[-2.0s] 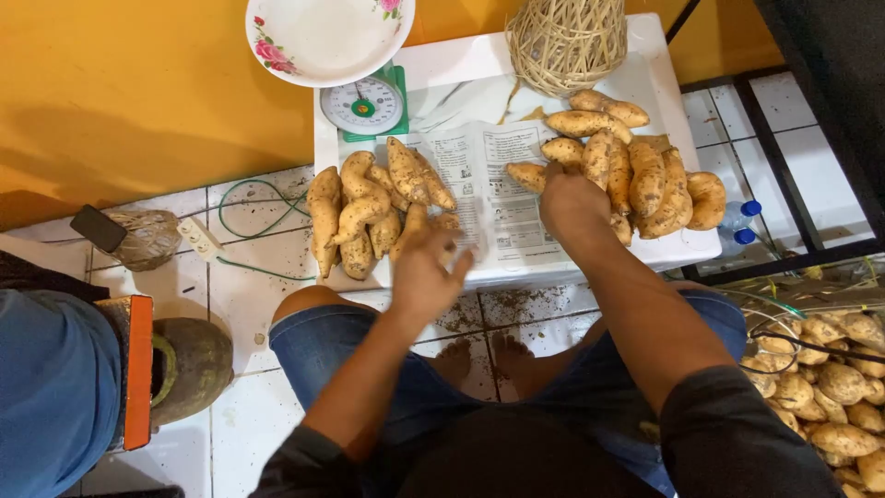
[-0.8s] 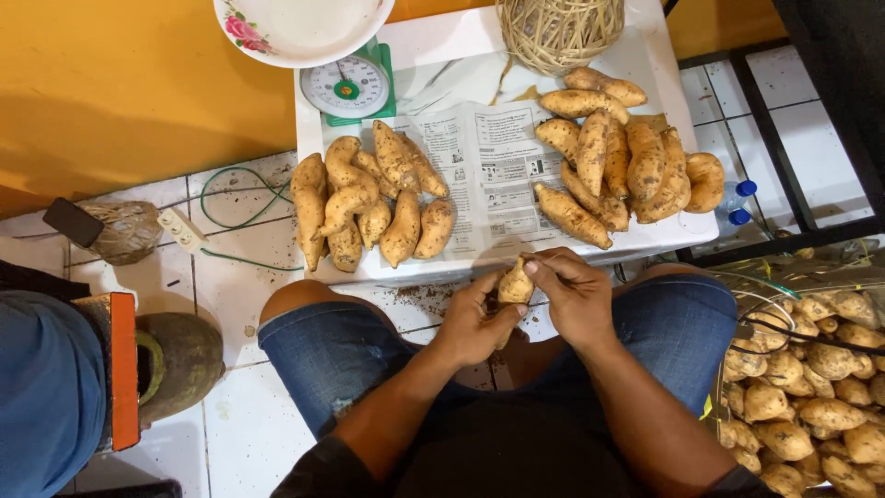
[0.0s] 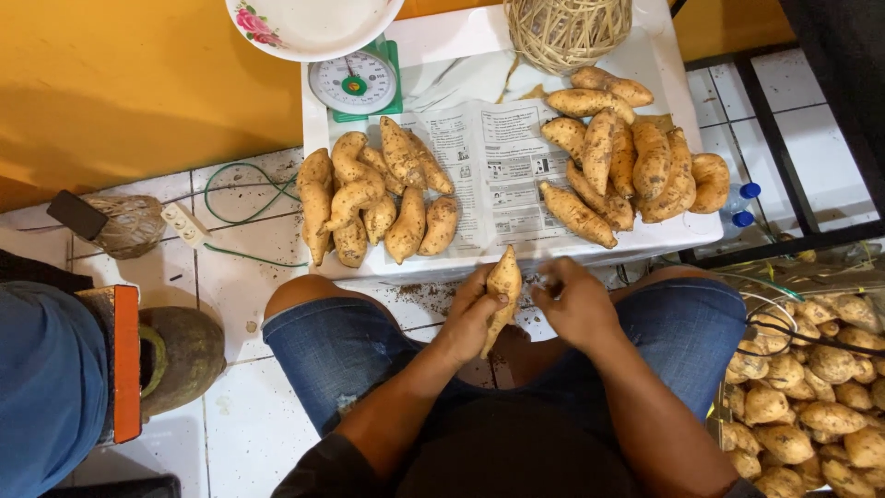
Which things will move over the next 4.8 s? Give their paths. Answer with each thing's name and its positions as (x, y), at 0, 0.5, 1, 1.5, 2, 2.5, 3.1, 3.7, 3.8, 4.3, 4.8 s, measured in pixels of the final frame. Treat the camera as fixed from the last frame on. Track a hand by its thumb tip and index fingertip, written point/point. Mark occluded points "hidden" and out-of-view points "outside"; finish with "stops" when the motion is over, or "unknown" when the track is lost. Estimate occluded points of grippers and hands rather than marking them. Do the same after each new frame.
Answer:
long tapered sweet potato: (502, 293) (508, 286) (509, 286) (510, 325) (513, 327) (521, 308) (514, 312) (523, 315) (520, 320) (542, 309) (530, 337)
left hand: (501, 300)/(509, 273) (510, 307)/(512, 273) (511, 308)/(515, 271) (507, 287)/(525, 319) (513, 286)/(537, 302) (526, 292)/(533, 303) (512, 277)/(525, 312) (531, 293)/(537, 314) (523, 286)/(532, 327) (541, 318)/(550, 290) (551, 322)/(537, 354)
right hand: (530, 289)/(541, 275) (535, 267)/(532, 262) (568, 255)/(553, 265) (523, 272)/(511, 269) (558, 252)/(568, 228) (539, 254)/(532, 270) (535, 269)/(522, 266) (559, 253)/(547, 272) (556, 252)/(545, 274) (592, 241)/(569, 264) (598, 246)/(596, 297)

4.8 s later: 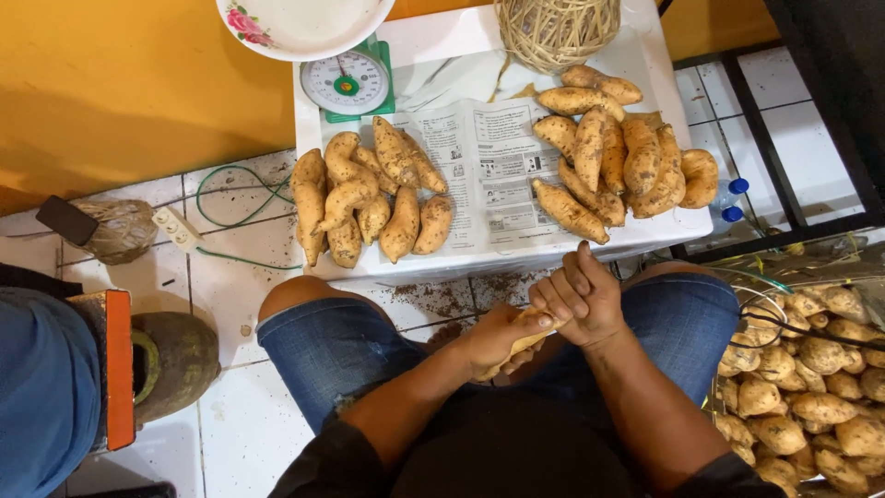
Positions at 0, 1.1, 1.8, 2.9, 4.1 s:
long tapered sweet potato: (527, 332) (540, 327) (535, 328) (515, 309) (518, 305)
left hand: (548, 317)/(534, 349) (558, 369)/(534, 363) (557, 358)/(540, 349) (523, 328)/(534, 311) (501, 276)/(537, 304)
right hand: (594, 242)/(592, 293) (552, 277)/(528, 275) (568, 247)/(541, 241) (523, 277)/(507, 255) (525, 264)/(505, 262)

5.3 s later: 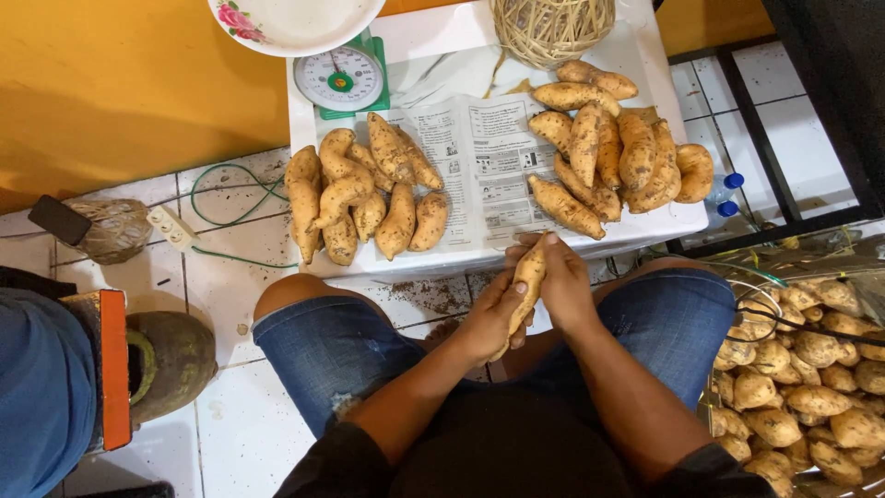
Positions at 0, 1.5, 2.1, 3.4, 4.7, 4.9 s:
left hand: (519, 284)/(530, 274) (526, 293)/(533, 311) (520, 289)/(537, 315) (516, 280)/(532, 291) (488, 269)/(524, 297) (492, 272)/(527, 306)
right hand: (556, 236)/(523, 240) (558, 229)/(534, 267) (549, 236)/(531, 266) (536, 249)/(519, 251) (499, 289)/(511, 244) (541, 244)/(514, 263)

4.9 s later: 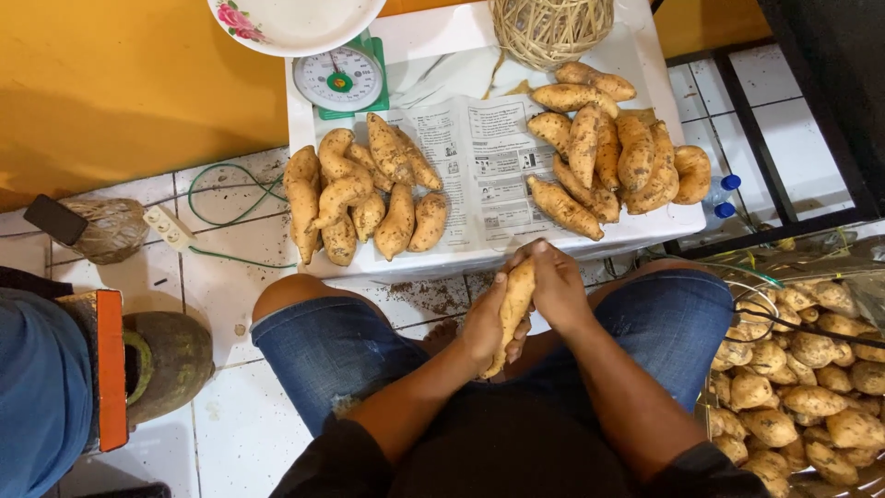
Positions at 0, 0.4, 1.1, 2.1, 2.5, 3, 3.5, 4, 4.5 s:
long tapered sweet potato: (513, 304) (502, 291) (509, 280) (530, 288) (494, 295) (497, 288) (501, 311) (502, 290) (512, 311)
left hand: (492, 272)/(527, 306) (477, 269)/(514, 296) (491, 277)/(510, 287) (516, 288)/(510, 317) (485, 292)/(489, 277) (483, 241)/(493, 263) (441, 241)/(450, 294) (473, 261)/(456, 223) (455, 252)/(472, 245)
right hand: (542, 244)/(514, 263) (539, 260)/(531, 247) (540, 261)/(529, 266) (559, 250)/(573, 219) (500, 321)/(504, 298) (491, 315)/(502, 292) (511, 357)/(515, 352) (498, 331)/(500, 312) (520, 358)/(506, 343)

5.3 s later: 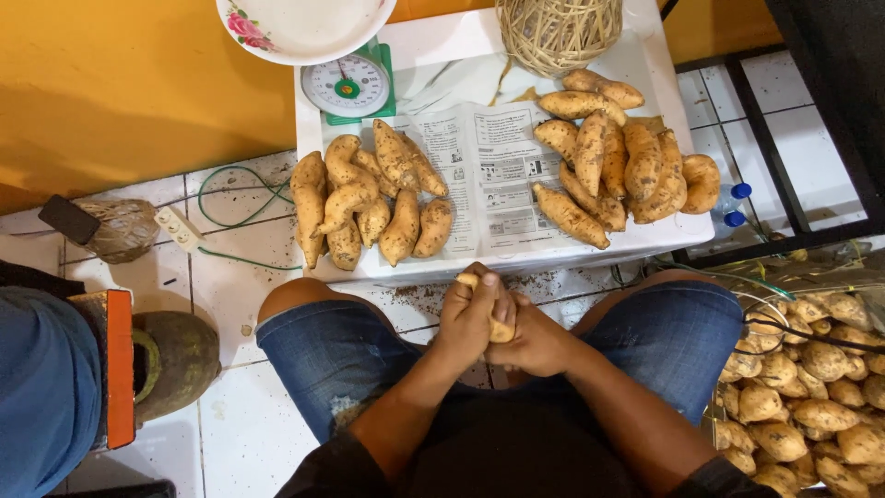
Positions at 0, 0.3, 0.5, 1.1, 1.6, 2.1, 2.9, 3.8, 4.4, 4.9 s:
long tapered sweet potato: (496, 322) (501, 348) (481, 308) (502, 304) (458, 257) (386, 211) (377, 210) stops
dirt-speckled sweet potato: (570, 216) (570, 216) (570, 216) (570, 216) (570, 216) (570, 216) (570, 216) (562, 237) (527, 268) (531, 254)
left hand: (490, 270)/(497, 294) (469, 273)/(463, 322) (442, 243)/(450, 285) (486, 304)/(483, 291) (446, 280)/(444, 243) (389, 233)/(370, 209) (481, 305)/(485, 299) (506, 327)/(510, 310) (521, 239)/(527, 245) (500, 209)/(514, 222)
right hand: (483, 352)/(498, 354) (519, 391)/(515, 383) (492, 347)/(491, 315) (530, 309)/(525, 291) (524, 279)/(550, 235) (506, 309)/(510, 263) (555, 254)/(568, 240) (553, 260)/(575, 238) (516, 310)/(536, 289) (550, 294)/(536, 255)

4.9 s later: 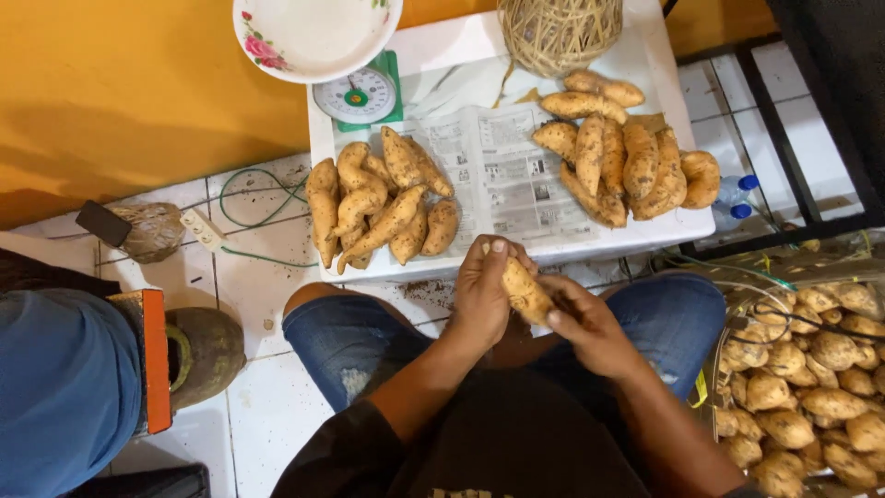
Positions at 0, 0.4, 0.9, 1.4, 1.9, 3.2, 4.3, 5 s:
dirt-speckled sweet potato: (524, 292) (518, 304) (512, 289) (503, 281) (514, 296) (542, 296) (520, 289) (518, 279)
left hand: (497, 242)/(511, 253) (496, 246)/(506, 266) (491, 242)/(498, 263) (473, 236)/(483, 255) (499, 247)/(509, 279) (506, 257)/(506, 246) (463, 223)/(479, 271) (464, 229)/(490, 270)
right hand: (546, 317)/(534, 278) (541, 275)/(523, 321) (538, 288)/(515, 291) (545, 304)/(545, 260) (504, 323)/(519, 312) (524, 315)/(543, 289) (543, 288)/(533, 266) (551, 271)/(552, 271)

